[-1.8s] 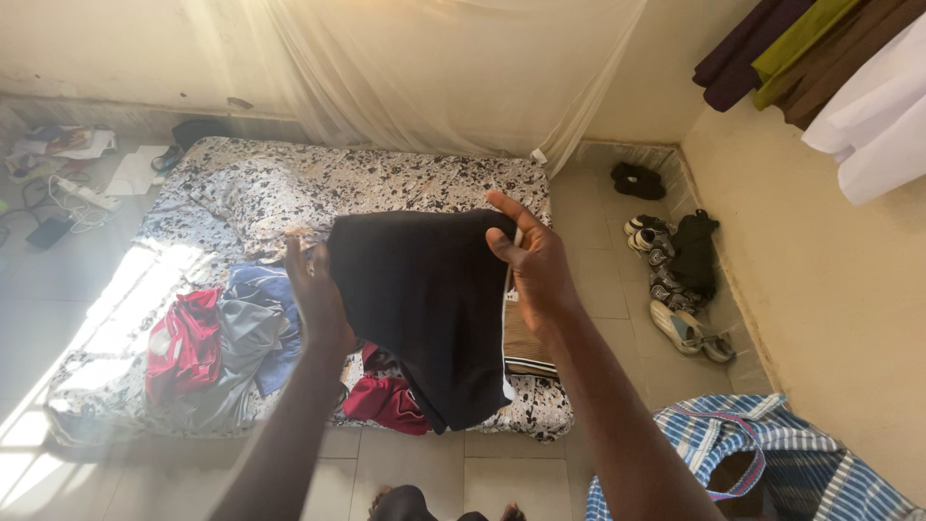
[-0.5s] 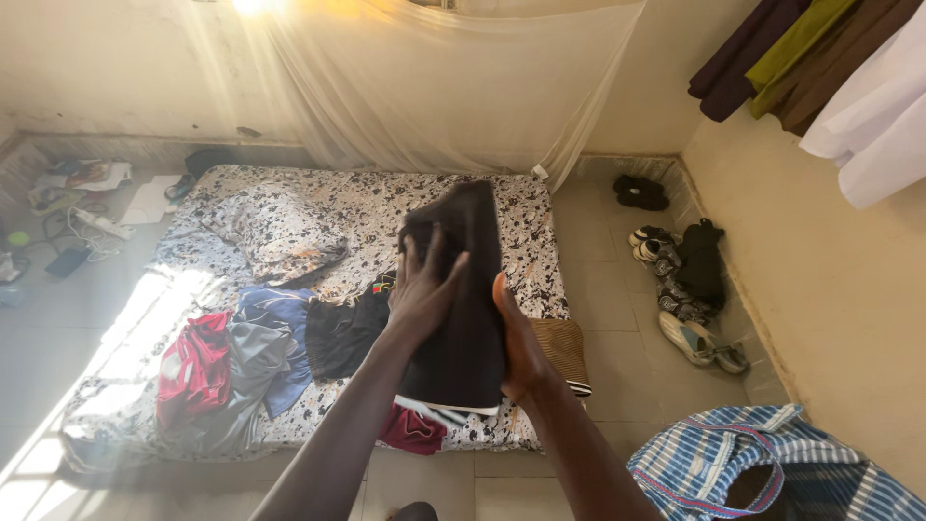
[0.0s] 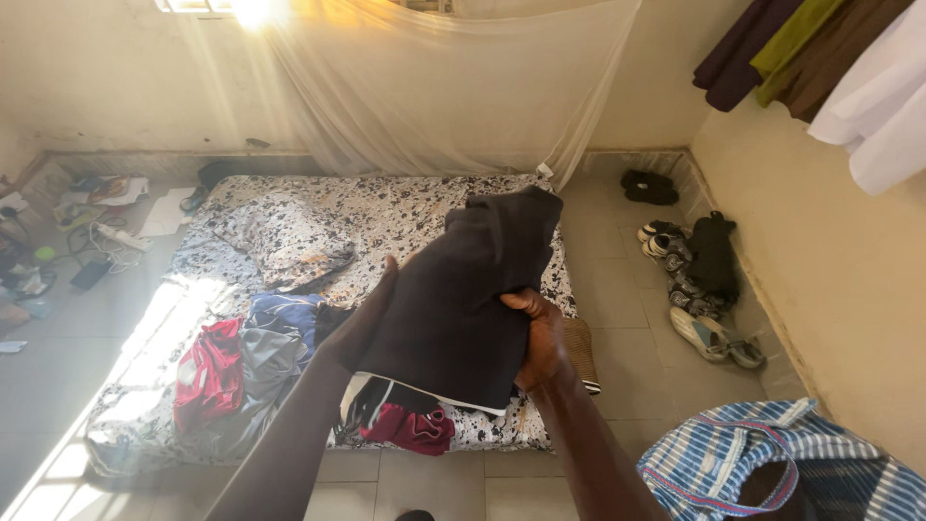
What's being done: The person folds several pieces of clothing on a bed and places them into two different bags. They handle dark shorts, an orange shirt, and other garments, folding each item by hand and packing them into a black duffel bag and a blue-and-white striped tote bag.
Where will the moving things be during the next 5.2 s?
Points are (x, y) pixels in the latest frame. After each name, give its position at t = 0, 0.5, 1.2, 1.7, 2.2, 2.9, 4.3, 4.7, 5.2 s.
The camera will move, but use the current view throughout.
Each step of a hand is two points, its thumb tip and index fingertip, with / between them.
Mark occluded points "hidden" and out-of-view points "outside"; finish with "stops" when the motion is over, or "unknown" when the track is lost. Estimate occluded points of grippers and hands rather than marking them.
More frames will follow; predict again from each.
black garment with white trim: (456, 304) (454, 313) (479, 338) (472, 325) (456, 335) (458, 309) (412, 331) (419, 316) (460, 309)
left hand: (392, 255)/(433, 263) (368, 290)/(434, 277) (441, 288)/(464, 275) (402, 316)/(421, 293) (407, 331)/(454, 305) (439, 321)/(464, 305) (384, 338)/(404, 308) (405, 310)/(406, 282) (431, 307)/(429, 287)
right hand: (506, 297)/(479, 281) (490, 311)/(489, 291) (494, 332)/(494, 310) (506, 336)/(496, 304) (446, 326)/(486, 264) (434, 348)/(503, 278) (457, 311)/(477, 299) (461, 314)/(444, 320) (517, 295)/(491, 296)

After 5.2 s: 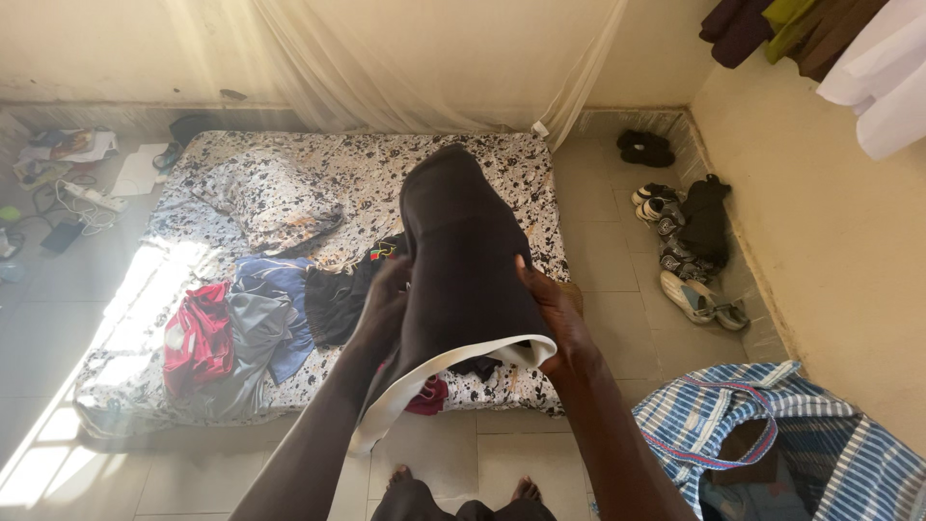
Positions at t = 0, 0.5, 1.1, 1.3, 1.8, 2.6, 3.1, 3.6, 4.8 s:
black garment with white trim: (463, 275) (476, 277) (473, 283) (473, 294) (460, 318) (428, 302) (515, 318) (650, 364) (838, 424)
left hand: (432, 273)/(430, 252) (411, 257)/(444, 250) (449, 283)/(449, 251) (472, 286)/(433, 239) (416, 249)/(418, 242) (349, 236)/(378, 244) (451, 275)/(431, 284) (620, 345)/(639, 349) (791, 396)/(776, 357)
right hand: (524, 261)/(495, 261) (507, 309)/(474, 299) (447, 298)/(485, 261) (495, 286)/(482, 277) (512, 295)/(494, 294) (538, 335)/(507, 325) (568, 372)/(592, 347) (726, 419)/(711, 392) (892, 514)/(866, 501)

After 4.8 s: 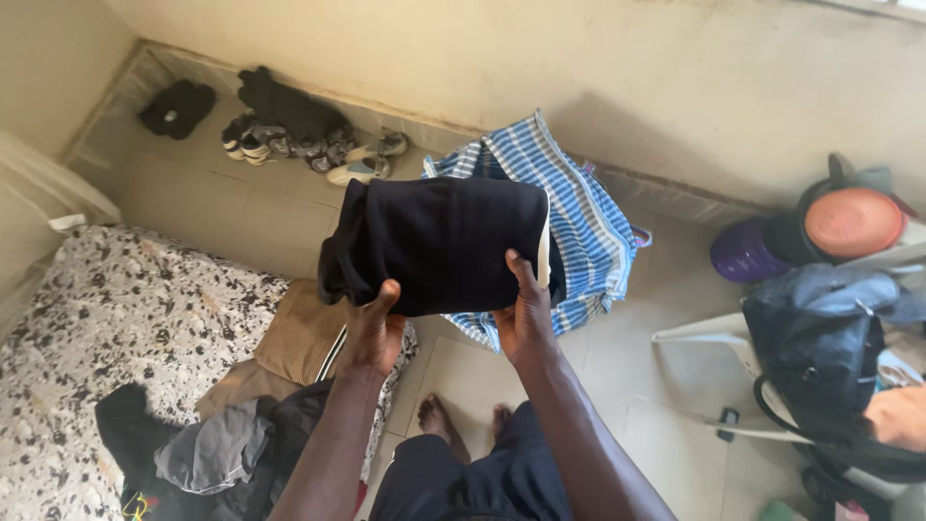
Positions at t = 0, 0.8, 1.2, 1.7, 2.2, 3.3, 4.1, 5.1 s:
black garment with white trim: (441, 243) (549, 259) (571, 218) (546, 263) (545, 284) (546, 295) stops
left hand: (393, 287)/(374, 246) (518, 278)/(504, 284) (537, 252)/(523, 254) (535, 232)/(543, 235) (521, 245)/(527, 247) (523, 240)/(529, 244) (499, 245)/(513, 241) (406, 393)/(414, 363)
right hand: (512, 258)/(511, 244) (581, 254)/(580, 254) (575, 227)/(596, 210) (545, 265)/(554, 246) (559, 286)/(570, 292) (525, 270)/(523, 271) (576, 256)/(568, 248) (473, 296)/(447, 296)

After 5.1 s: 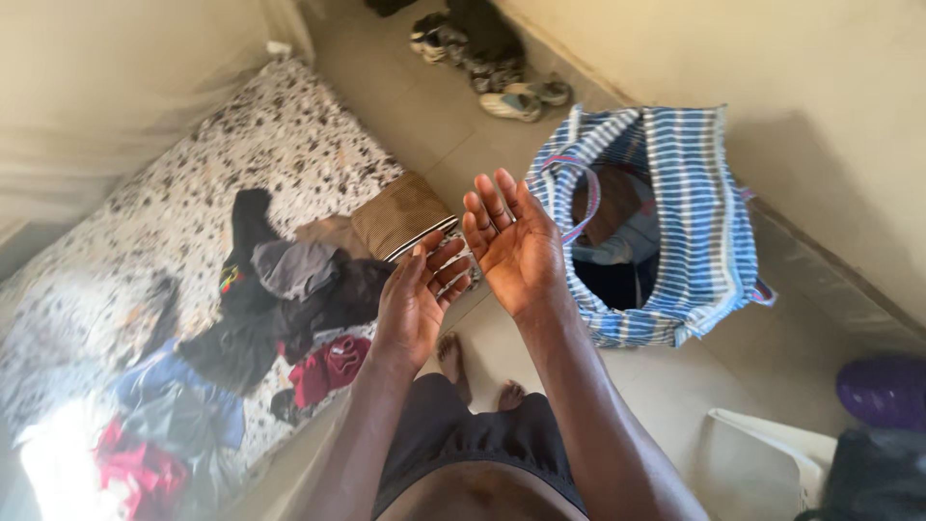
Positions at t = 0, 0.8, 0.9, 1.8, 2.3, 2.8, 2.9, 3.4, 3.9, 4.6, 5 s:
plain black shorts: (307, 318) (307, 318) (307, 318) (307, 318) (307, 318) (307, 318) (307, 318) (307, 318) (307, 318) (298, 322) (232, 330)
left hand: (415, 250)/(439, 235) (215, 361)/(242, 326) (157, 389)/(183, 352) outside outside outside/(23, 400) (20, 405)/(49, 381) (135, 341)/(162, 329) (232, 331)/(249, 324) (247, 350)/(262, 345) (234, 356)/(248, 357)
right hand: (526, 187)/(501, 177) (334, 251)/(314, 246) (290, 269)/(272, 265) (127, 372)/(125, 370) (110, 310)/(105, 318) (134, 302)/(129, 310) (138, 305)/(136, 312) (223, 304)/(227, 309) (303, 308)/(307, 311) (322, 331)/(320, 327) (255, 341)/(255, 341)

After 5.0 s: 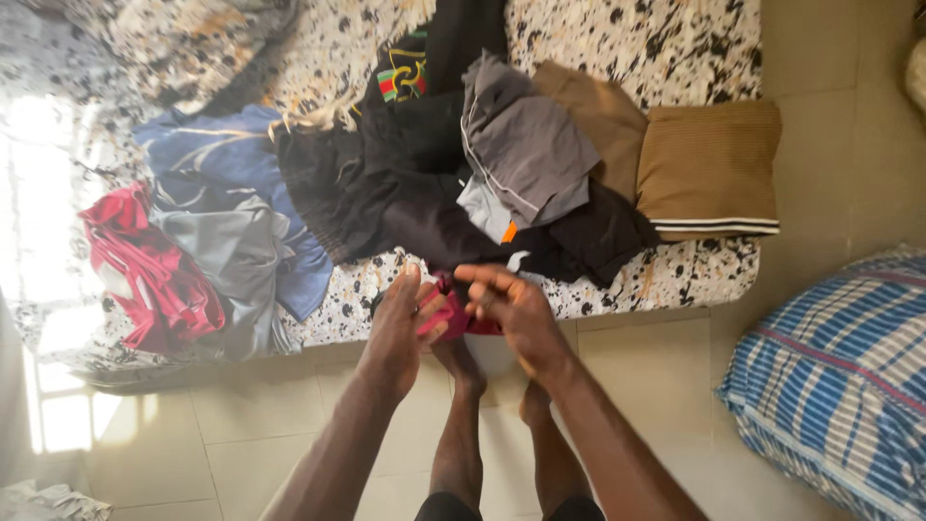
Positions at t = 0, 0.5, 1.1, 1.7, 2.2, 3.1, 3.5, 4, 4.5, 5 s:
plain black shorts: (441, 234) (392, 288) (406, 477) hidden hidden hidden hidden hidden hidden hidden
left hand: (409, 274)/(415, 271) (343, 339)/(351, 283) outside/(419, 501) unknown
right hand: (472, 289)/(460, 275) (525, 323)/(504, 309) unknown

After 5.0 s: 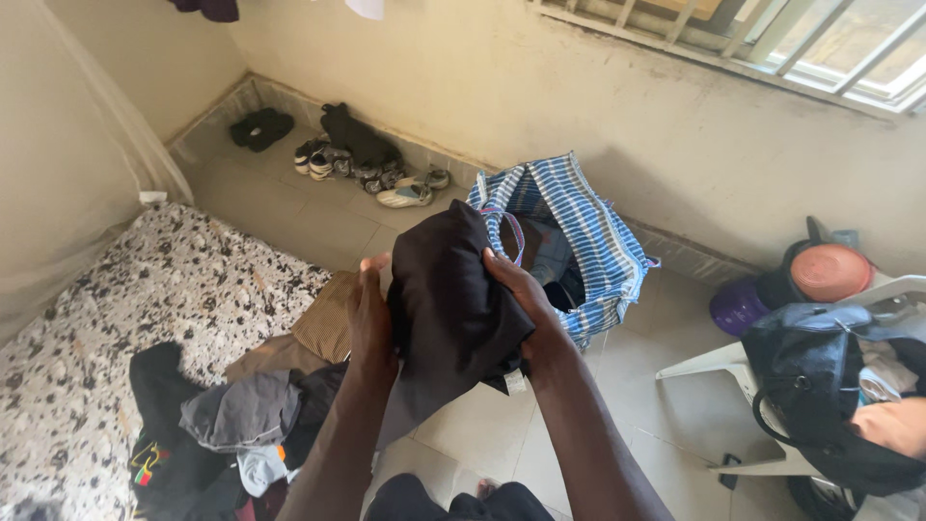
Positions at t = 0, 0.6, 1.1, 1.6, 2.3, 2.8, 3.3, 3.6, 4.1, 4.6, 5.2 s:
plain black shorts: (449, 304) (427, 316) (478, 315) (587, 329) (588, 352) (591, 301) (557, 235) (591, 220) (610, 210) (573, 238) (543, 299)
left hand: (365, 266)/(392, 263) (381, 286)/(438, 270) (457, 297)/(500, 304) (518, 313)/(531, 300) (556, 324)/(599, 324) (586, 268)/(581, 255) (542, 196)/(543, 196) (523, 187)/(530, 193) (548, 159)/(558, 168) (575, 170)/(571, 185) (568, 196)/(563, 212)
right hand: (488, 251)/(468, 254) (443, 281)/(481, 250) (461, 302)/(498, 289) (632, 302)/(604, 289) (616, 326)/(636, 315) (618, 291)/(598, 279) (576, 234)/(574, 226) (601, 221)/(603, 214) (615, 215)/(622, 207) (579, 254)/(587, 244) (540, 309)/(545, 311)

